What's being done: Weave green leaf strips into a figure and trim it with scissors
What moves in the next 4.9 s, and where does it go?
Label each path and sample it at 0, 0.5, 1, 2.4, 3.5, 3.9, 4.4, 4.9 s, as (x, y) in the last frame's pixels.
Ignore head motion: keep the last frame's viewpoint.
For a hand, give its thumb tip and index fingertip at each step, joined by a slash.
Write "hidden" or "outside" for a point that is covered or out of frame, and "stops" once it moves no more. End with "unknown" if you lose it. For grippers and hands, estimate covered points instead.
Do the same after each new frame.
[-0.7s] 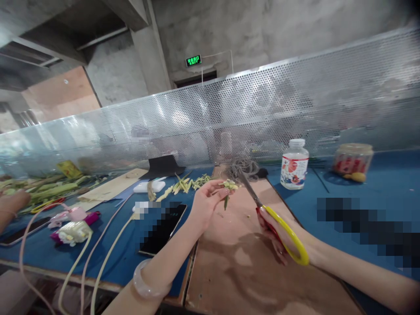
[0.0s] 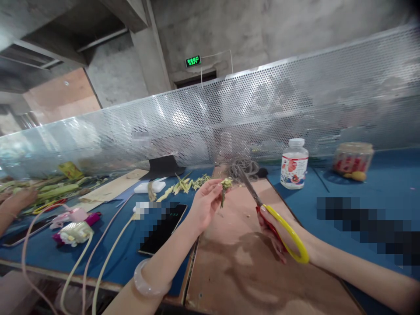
scissors with red and yellow handles: (264, 207) (272, 199) (267, 214) (269, 209) (272, 212) (272, 211) (271, 208) (272, 205)
woven green leaf figure: (226, 186) (234, 193) (247, 206) (248, 210) (249, 213) (250, 214) (248, 213) (245, 209)
left hand: (222, 187)/(221, 183) (237, 202)/(231, 183) (251, 218)/(246, 202) (252, 221)/(249, 206) (251, 225)/(249, 209) (251, 226)/(248, 210) (253, 225)/(245, 209) (251, 221)/(242, 205)
right hand: (258, 209)/(260, 223) (263, 207)/(261, 211) (256, 220)/(255, 216) (257, 218)/(260, 224) (256, 218)/(261, 229) (256, 221)/(262, 234) (256, 217)/(267, 232) (258, 213)/(266, 230)

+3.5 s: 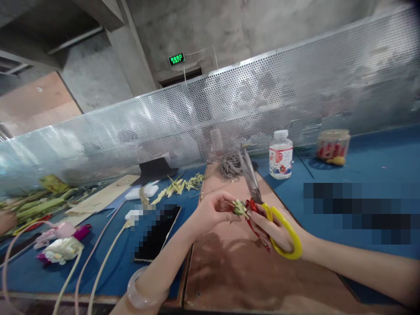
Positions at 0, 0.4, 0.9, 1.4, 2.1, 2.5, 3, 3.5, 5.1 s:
scissors with red and yellow handles: (261, 205) (261, 204) (259, 201) (261, 197) (260, 201) (260, 206) (261, 203) (262, 202) (255, 198)
woven green leaf figure: (240, 208) (240, 209) (239, 208) (236, 204) (238, 207) (239, 210) (240, 212) (241, 210) (223, 191)
left hand: (242, 220)/(239, 205) (242, 221)/(239, 206) (244, 219)/(235, 205) (242, 216)/(233, 201) (237, 203)/(241, 203) (239, 208)/(239, 204) (238, 213)/(239, 207) (237, 207)/(242, 206) (222, 192)/(222, 189)
right hand: (247, 212)/(252, 222) (247, 215)/(254, 227) (246, 211)/(258, 225) (248, 207)/(257, 222) (247, 211)/(249, 219) (246, 216)/(251, 219) (247, 212)/(247, 215) (248, 212)/(254, 222) (248, 203)/(253, 214)

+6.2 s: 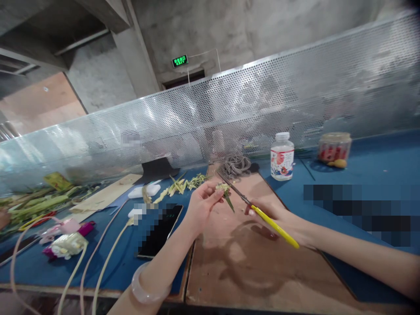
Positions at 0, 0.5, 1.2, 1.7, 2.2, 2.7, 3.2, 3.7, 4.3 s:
scissors with red and yellow handles: (253, 207) (253, 209) (254, 210) (254, 209) (254, 206) (255, 206) (254, 207) (255, 205) (261, 184)
woven green leaf figure: (224, 190) (223, 189) (222, 188) (223, 188) (223, 188) (223, 187) (220, 186) (215, 181) (231, 178)
left hand: (223, 192)/(220, 189) (223, 191)/(217, 187) (221, 190)/(215, 189) (221, 189)/(215, 190) (223, 190)/(217, 188) (220, 189)/(219, 184) (218, 187)/(219, 183) (212, 182)/(212, 180) (228, 172)/(226, 174)
right hand: (247, 213)/(247, 217) (248, 213)/(250, 218) (247, 214)/(252, 222) (246, 213)/(254, 223) (250, 212)/(250, 220) (249, 210)/(251, 220) (249, 212)/(250, 220) (248, 210)/(250, 218) (250, 191)/(251, 189)

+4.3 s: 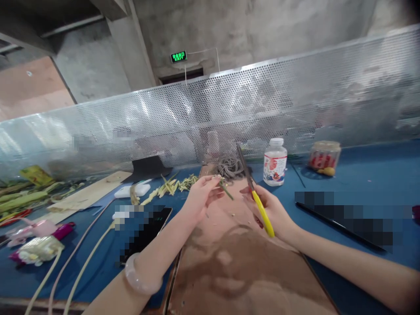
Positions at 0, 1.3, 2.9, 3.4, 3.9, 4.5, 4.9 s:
woven green leaf figure: (222, 184) (242, 191) (237, 197) (237, 194) (237, 191) (239, 188) (233, 189)
left hand: (220, 177)/(219, 179) (244, 200)/(245, 192) (242, 206)/(242, 208) unknown
right hand: (242, 199)/(243, 196) (244, 208)/(251, 213) unknown

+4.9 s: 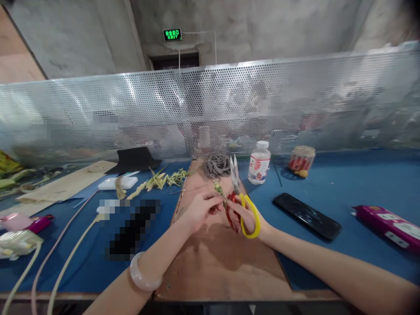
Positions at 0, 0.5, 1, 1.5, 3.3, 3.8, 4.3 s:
scissors with red and yellow handles: (240, 195) (231, 204) (240, 198) (240, 195) hidden (239, 205) (263, 204)
woven green leaf figure: (219, 189) (218, 202) (220, 193) (220, 193) (211, 186) (219, 190) (230, 195)
left hand: (224, 199)/(222, 204) (224, 202)/(222, 207) (225, 199)/(226, 202) (223, 199)/(225, 199) (212, 192)/(219, 189) (218, 197)/(226, 191) (227, 202)/(232, 193)
right hand: (228, 201)/(236, 213) (229, 211)/(233, 208) (231, 202)/(235, 207) (229, 200)/(236, 210) unknown

